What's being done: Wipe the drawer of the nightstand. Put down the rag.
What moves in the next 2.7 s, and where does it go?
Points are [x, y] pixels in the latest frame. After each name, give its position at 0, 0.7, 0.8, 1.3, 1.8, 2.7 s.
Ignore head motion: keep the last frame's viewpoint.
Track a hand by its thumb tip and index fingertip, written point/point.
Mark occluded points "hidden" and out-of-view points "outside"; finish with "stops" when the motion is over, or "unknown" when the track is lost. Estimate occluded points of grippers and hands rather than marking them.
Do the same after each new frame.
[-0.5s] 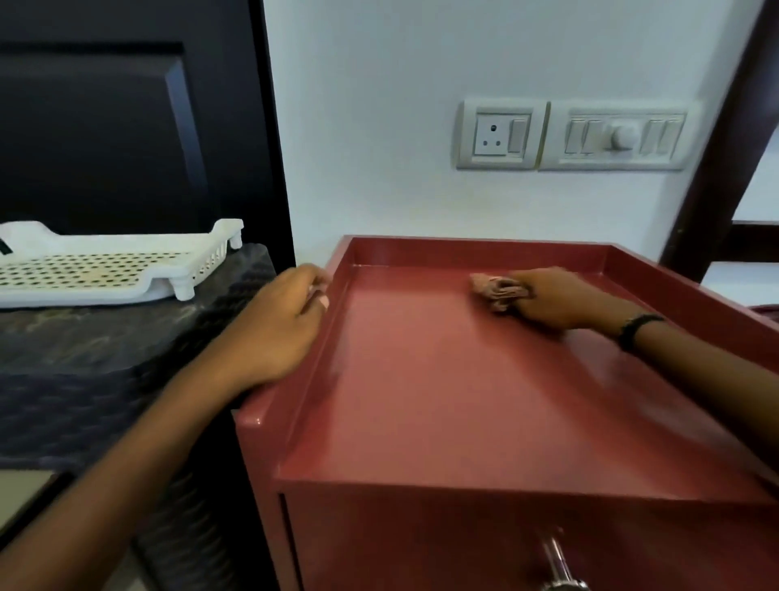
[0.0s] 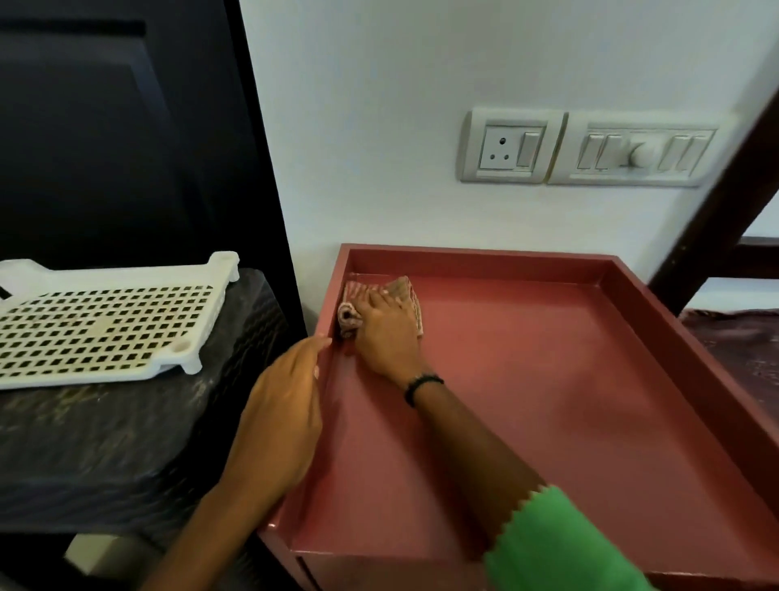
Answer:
red checkered rag: [381, 305] [489, 464] [610, 460] [373, 376] outside outside
left hand: [311, 367]/[329, 336] [362, 557]/[366, 508] [361, 590]/[368, 533] [257, 519]/[275, 486] [8, 277]/[20, 271] outside
right hand: [359, 332]/[350, 312] [535, 548]/[472, 482] [633, 558]/[558, 469] [353, 413]/[333, 391] [59, 269]/[97, 254] [277, 17]/[314, 0]

